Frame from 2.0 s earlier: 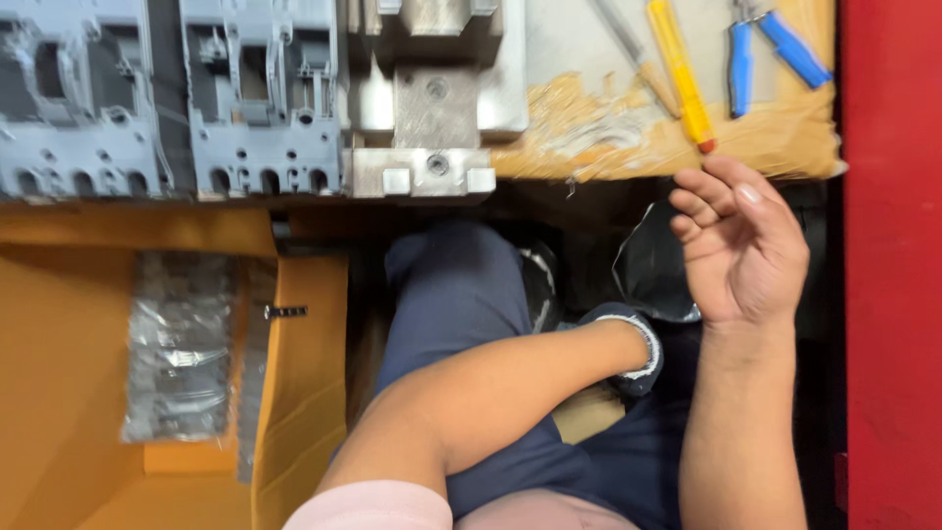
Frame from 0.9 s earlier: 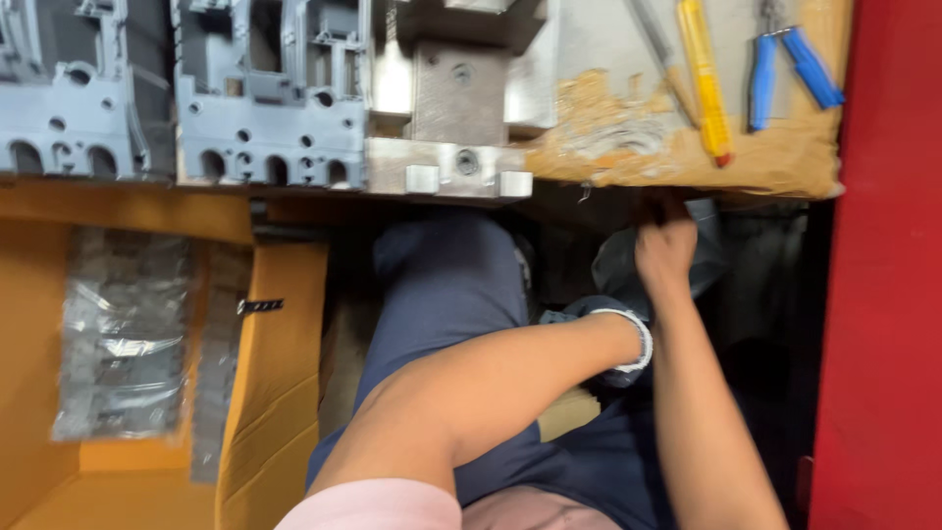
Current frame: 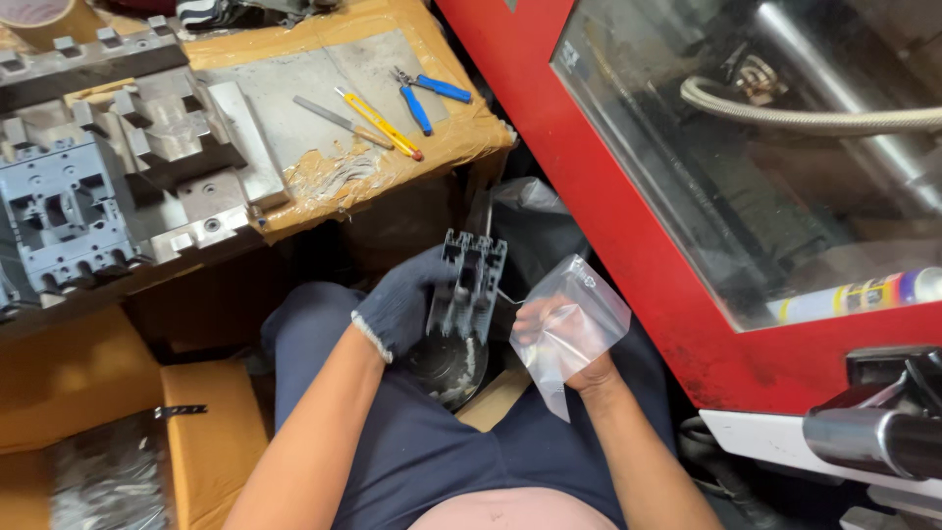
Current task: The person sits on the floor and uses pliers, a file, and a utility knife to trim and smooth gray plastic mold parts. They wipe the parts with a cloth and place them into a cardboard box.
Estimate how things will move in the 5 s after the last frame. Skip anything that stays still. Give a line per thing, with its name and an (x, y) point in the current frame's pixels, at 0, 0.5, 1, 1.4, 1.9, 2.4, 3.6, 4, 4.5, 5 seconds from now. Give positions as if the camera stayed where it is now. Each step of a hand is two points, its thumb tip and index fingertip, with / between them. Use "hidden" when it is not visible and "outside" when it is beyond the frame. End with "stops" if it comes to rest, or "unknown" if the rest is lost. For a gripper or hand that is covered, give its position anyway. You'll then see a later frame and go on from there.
gray plastic molded part: (468, 286) (477, 307) (464, 288) (481, 302) (453, 281) (503, 322) (499, 301) (489, 297) (499, 306) (520, 314)
clear plastic bag: (570, 330) (530, 325) (505, 317) (511, 319) (552, 308) (545, 303) (550, 278) (519, 284) (509, 298) (520, 314)
left hand: (455, 274)/(482, 260) (458, 296)/(485, 275) (448, 270)/(461, 265) (464, 280)/(483, 277) (440, 272)/(445, 254) (488, 316)/(496, 306) (479, 302)/(486, 272) (471, 289)/(471, 259) (494, 309)/(482, 270) (492, 303)/(482, 280)
right hand: (554, 322)/(544, 314) (534, 318)/(510, 312) (508, 319)/(500, 318) (513, 306)/(499, 319) (557, 283)/(550, 306) (563, 289)/(553, 300) (550, 290)/(528, 286) (536, 293)/(503, 320) (524, 301)/(531, 308) (540, 301)/(542, 317)

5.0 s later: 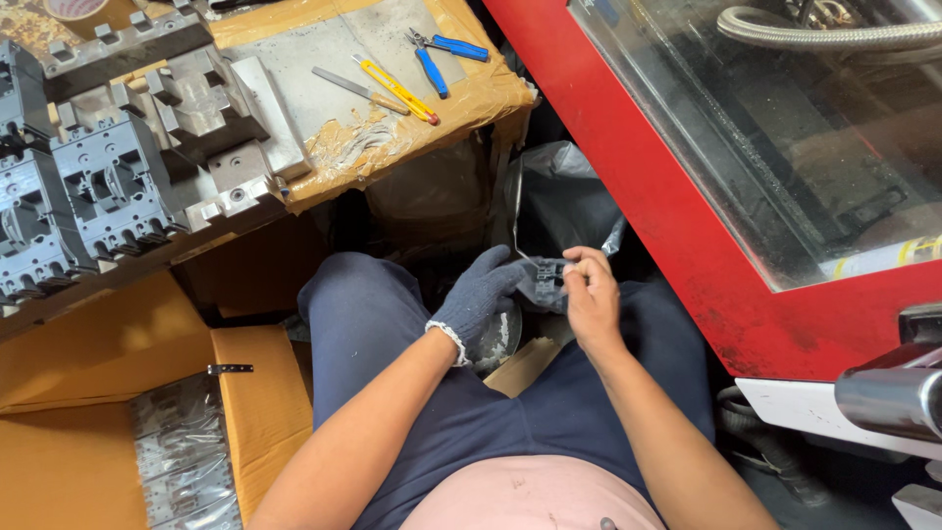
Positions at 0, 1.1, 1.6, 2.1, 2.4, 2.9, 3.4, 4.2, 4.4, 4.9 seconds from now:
gray plastic molded part: (546, 283) (529, 315) (564, 273) (266, 339) (58, 502) (193, 522) outside outside outside outside
clear plastic bag: (546, 283) (528, 305) (566, 269) (271, 343) (67, 501) (199, 525) outside outside outside outside
left hand: (515, 271)/(507, 250) (506, 262)/(520, 244) (565, 300)/(548, 239) (272, 326)/(219, 292) (61, 496)/outside (185, 528)/outside outside outside (192, 512)/(187, 507) (291, 276)/(225, 254)
right hand: (566, 269)/(569, 285) (557, 296)/(506, 305) (516, 301)/(569, 268) (542, 273)/(533, 265) (529, 248)/(523, 248) (524, 247)/(521, 250) (517, 251)/(516, 253) (510, 249)/(509, 254) (496, 261)/(496, 265) (430, 322)/(427, 318)

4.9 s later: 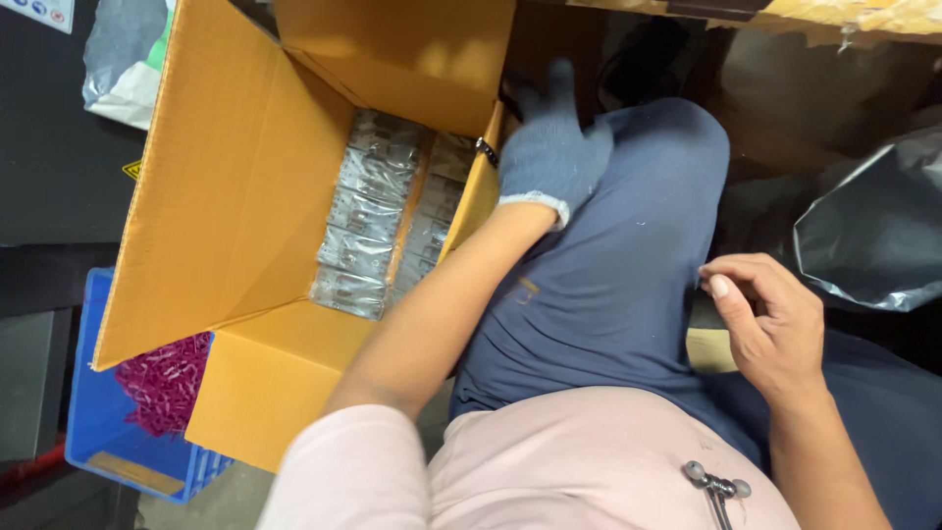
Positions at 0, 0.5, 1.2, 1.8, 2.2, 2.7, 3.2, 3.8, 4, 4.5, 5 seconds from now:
flat cardboard sheet: hidden hidden hidden (612, 208) (674, 150) (632, 162) (232, 189) (282, 192) (343, 141) (394, 182) (380, 215)
left hand: (600, 127)/(554, 60) (575, 108)/(558, 92) (584, 91)/(568, 100) (496, 316)/(517, 296) (426, 299)/(453, 259) (365, 228)/(367, 181) (124, 217)/(114, 183) (271, 182)/(242, 177) (339, 193)/(333, 186) (431, 201)/(407, 166) (486, 249)/(473, 209)
right hand: (713, 275)/(707, 269) (753, 292)/(744, 287) (768, 304)/(761, 297) (761, 301)/(751, 296) (874, 319)/(857, 266) (784, 287)/(772, 241) (650, 289)/(636, 271) (657, 265)/(641, 248) (658, 264)/(643, 245) (656, 259)/(643, 243) (651, 259)/(638, 242)

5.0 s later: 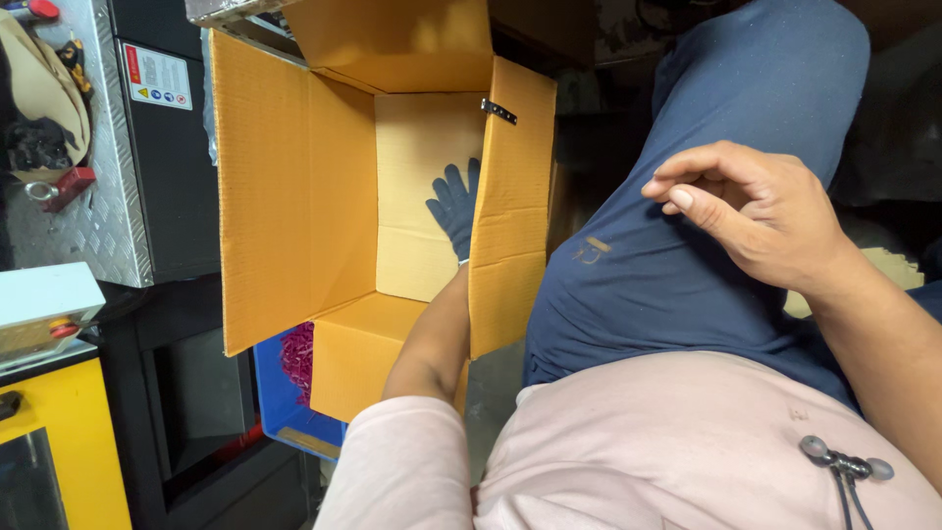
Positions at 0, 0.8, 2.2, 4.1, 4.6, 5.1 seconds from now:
left hand: (534, 206)/(512, 167) (476, 149)/(430, 111) (449, 167)/(421, 143) outside unknown
right hand: (676, 196)/(661, 178) (688, 191)/(670, 174) outside unknown

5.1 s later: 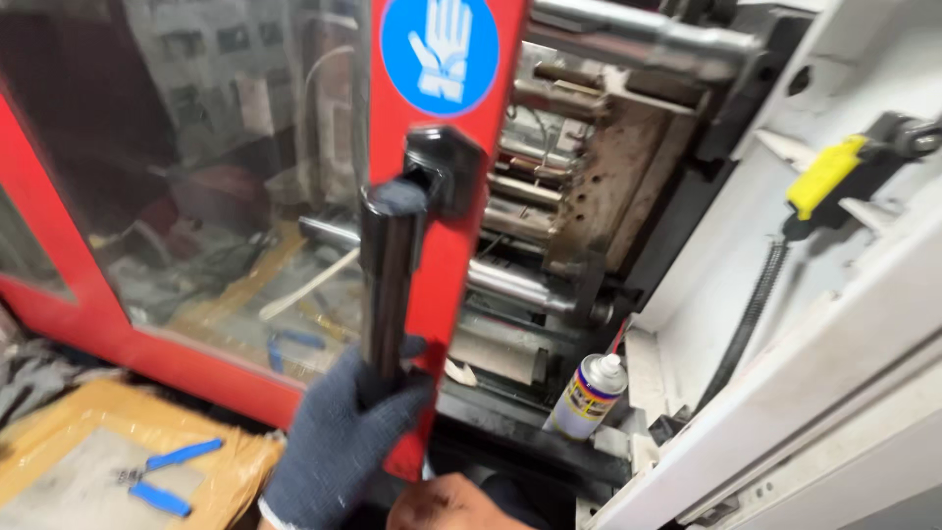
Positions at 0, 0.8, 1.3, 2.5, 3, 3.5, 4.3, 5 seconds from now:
red sliding machine door with window: (250, 199) (216, 238) (223, 230) (312, 406) (407, 473) stops
blue-handled cutting pliers: (162, 474) (162, 474) (162, 474) (162, 474) (162, 474) (162, 474) (260, 500) outside
left hand: (423, 388)/(412, 346) (292, 325)/(266, 295) (294, 344)/(263, 300) (438, 508)/(408, 441) outside outside outside outside
right hand: (408, 508)/(402, 521) (463, 185)/(477, 164) unknown

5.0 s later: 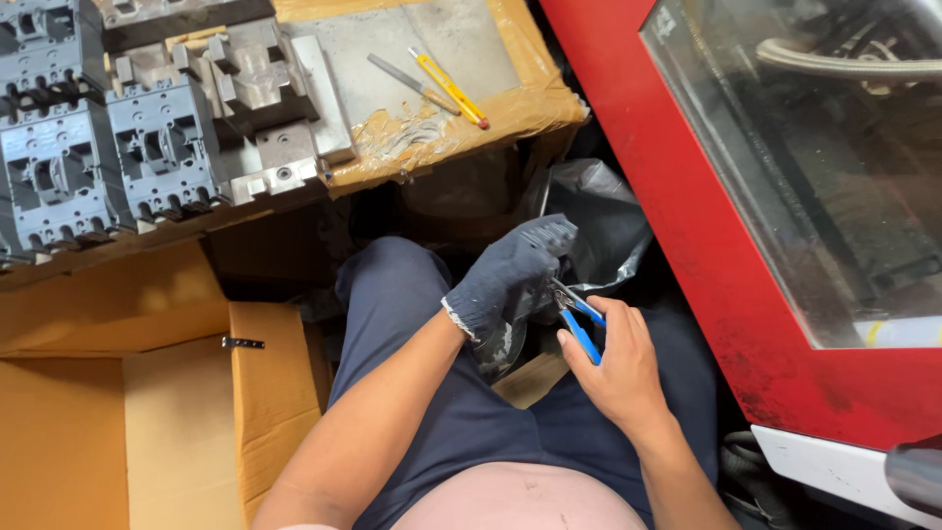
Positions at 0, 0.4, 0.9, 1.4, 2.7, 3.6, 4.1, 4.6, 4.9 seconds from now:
gray plastic molded part: (542, 265) (549, 263) (540, 290) (587, 327) (536, 255) (544, 255) (519, 245) (537, 252) (536, 259)
blue-handled cutting pliers: (578, 315) (578, 318) (594, 290) (625, 288) (575, 314) (577, 314) (601, 276) (456, 83) (475, 47)
left hand: (548, 257)/(564, 222) (564, 277)/(568, 232) (539, 245)/(562, 262) (583, 287)/(610, 312) (520, 252)/(556, 227) (544, 274)/(554, 217) (521, 226)/(530, 220) (539, 263)/(539, 260) (535, 267)/(536, 263)
right hand: (563, 334)/(586, 301) (565, 331)/(579, 308) (606, 304)/(605, 289) (637, 286)/(618, 290) (560, 333)/(579, 299) (582, 326)/(568, 301) (601, 273)/(598, 260) (452, 95)/(464, 75) (441, 82)/(446, 57)

